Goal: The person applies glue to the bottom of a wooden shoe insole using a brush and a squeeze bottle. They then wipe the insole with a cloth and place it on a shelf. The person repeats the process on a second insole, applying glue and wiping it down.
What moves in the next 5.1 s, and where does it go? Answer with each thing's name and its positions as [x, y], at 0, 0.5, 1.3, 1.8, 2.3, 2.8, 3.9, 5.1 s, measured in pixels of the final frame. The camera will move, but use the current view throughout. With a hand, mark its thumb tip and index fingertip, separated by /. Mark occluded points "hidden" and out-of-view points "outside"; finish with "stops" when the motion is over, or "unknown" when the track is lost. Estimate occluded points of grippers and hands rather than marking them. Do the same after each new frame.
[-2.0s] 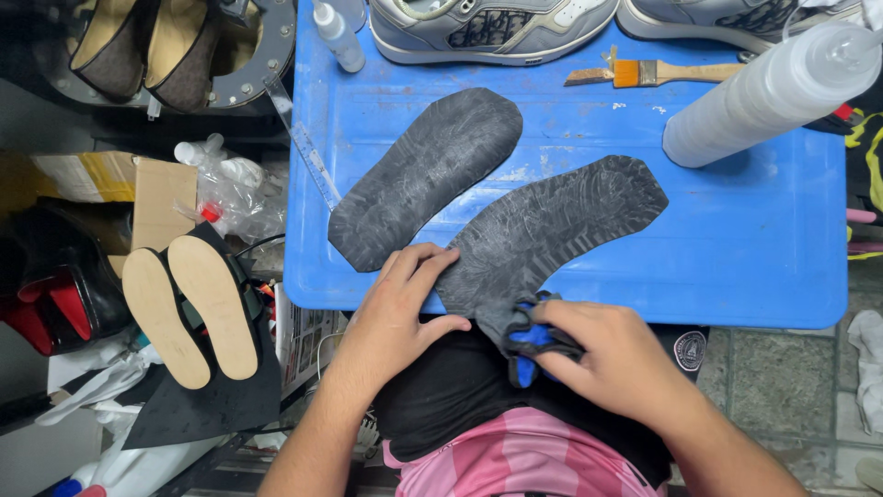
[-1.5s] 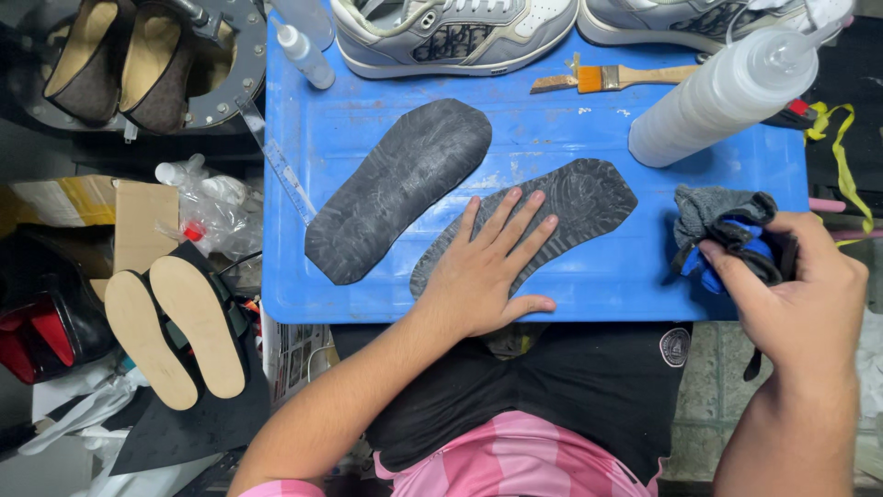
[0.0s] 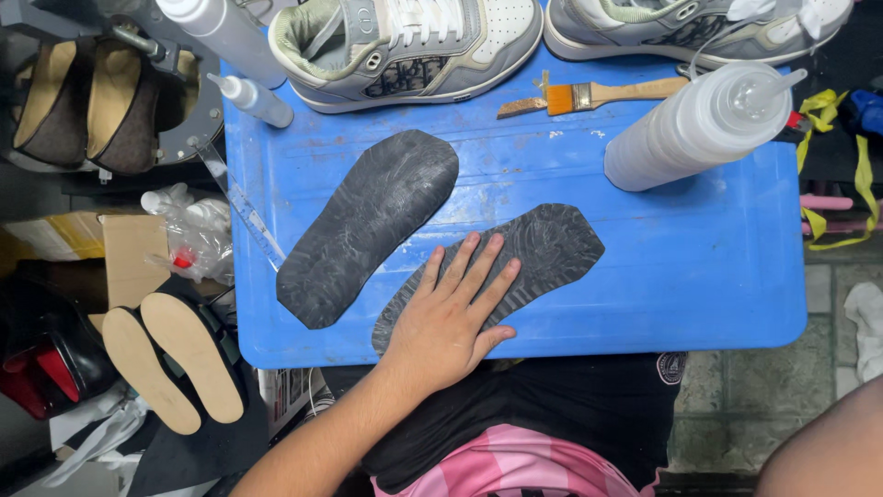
black sole with pale streaks: [497, 272] [508, 276] [365, 319] [242, 290] [289, 270] [312, 263] [320, 256] [320, 256]
dark grey smooth sole: [366, 226] [366, 226] [366, 226] [361, 231] [369, 217] [457, 275] [474, 274] [477, 262]
black glue brush: hidden [635, 243] [523, 301] [454, 262] [446, 244] [552, 267] [577, 267] [605, 287]
left hand: [514, 337]/[517, 266] [479, 321]/[491, 306] [255, 342]/[263, 335] [94, 350]/[128, 337] [180, 296]/[203, 288] [224, 273]/[234, 270] [463, 302]/[439, 280] [449, 237]/[464, 221]

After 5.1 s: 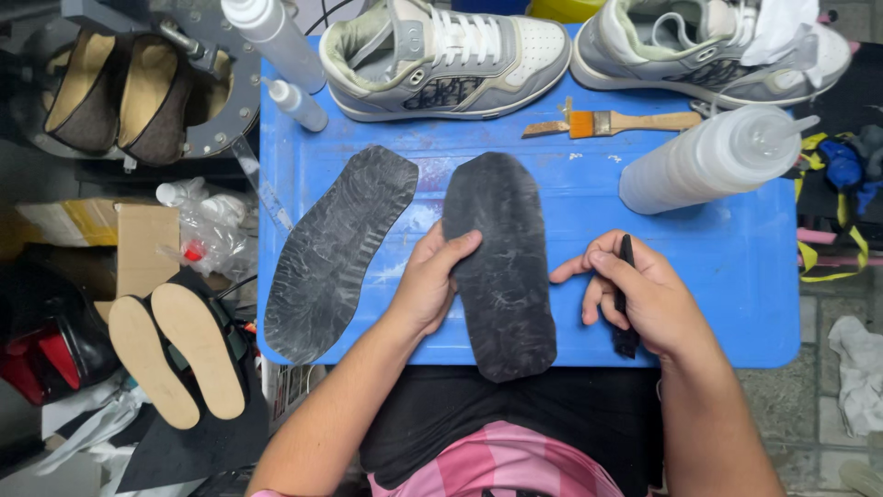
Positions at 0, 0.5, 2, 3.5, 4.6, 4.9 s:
dark grey smooth sole: [499, 265] [493, 247] [481, 252] stops
black glue brush: [625, 297] [650, 300] [664, 140] [705, 162] hidden hidden
large white squeeze bottle: [708, 162] [708, 162] [610, 99] [642, 115] [651, 213] [641, 245]
left hand: [474, 239]/[488, 224] [429, 207]/[512, 190] [412, 178]/[502, 188] [404, 177]/[503, 186] stops
right hand: [598, 251]/[591, 268] [750, 228]/[633, 208] [595, 124]/[622, 67] [623, 145]/[681, 76] [635, 244]/[698, 175] [625, 282]/[694, 207]

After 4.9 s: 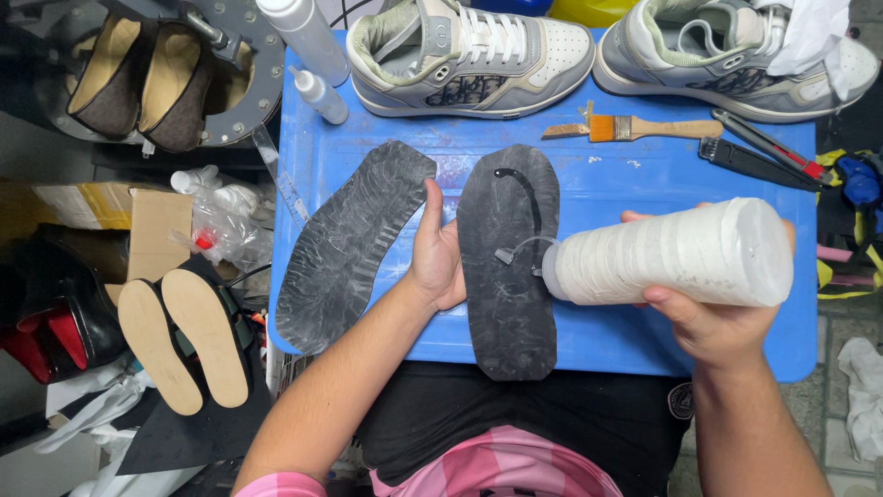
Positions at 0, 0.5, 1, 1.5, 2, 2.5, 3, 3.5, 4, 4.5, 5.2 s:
dark grey smooth sole: [509, 262] [509, 260] [510, 259] [511, 257] [509, 256] [485, 262] stops
black glue brush: hidden hidden [665, 321] [645, 338] [676, 297] [619, 281] [570, 128] [518, 127] [540, 100] [577, 115] [551, 141]
large white squeeze bottle: [669, 257] [663, 301] [676, 261] [661, 247] [731, 181] [720, 183] stops
left hand: [425, 180]/[523, 196] [423, 179]/[524, 193] [425, 179]/[525, 193] [466, 199]/[516, 193] [511, 229]/[501, 179] [488, 235]/[478, 178] [482, 236]/[477, 188] [484, 235]/[483, 197] [482, 235]/[481, 195] [479, 232]/[476, 188] [479, 229]/[476, 187]
right hand: [651, 294]/[724, 221] [650, 335]/[704, 260] [733, 267]/[668, 237] [729, 230]/[652, 230] [732, 201]/[643, 203] [722, 225]/[631, 229] [550, 146]/[566, 114] [506, 148]/[507, 111] [522, 121]/[533, 92] [551, 130]/[570, 106] [539, 148]/[557, 119]

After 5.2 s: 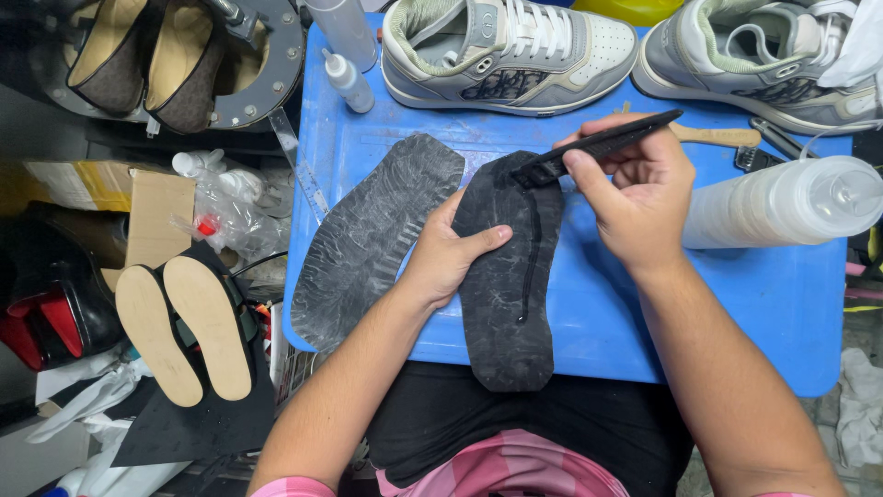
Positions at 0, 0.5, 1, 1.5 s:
black glue brush: [596, 148] [591, 174] [605, 146] [608, 203]
right hand: [582, 154]/[604, 125] [576, 182]/[595, 154] [591, 150]/[620, 130] [587, 204]/[614, 187]

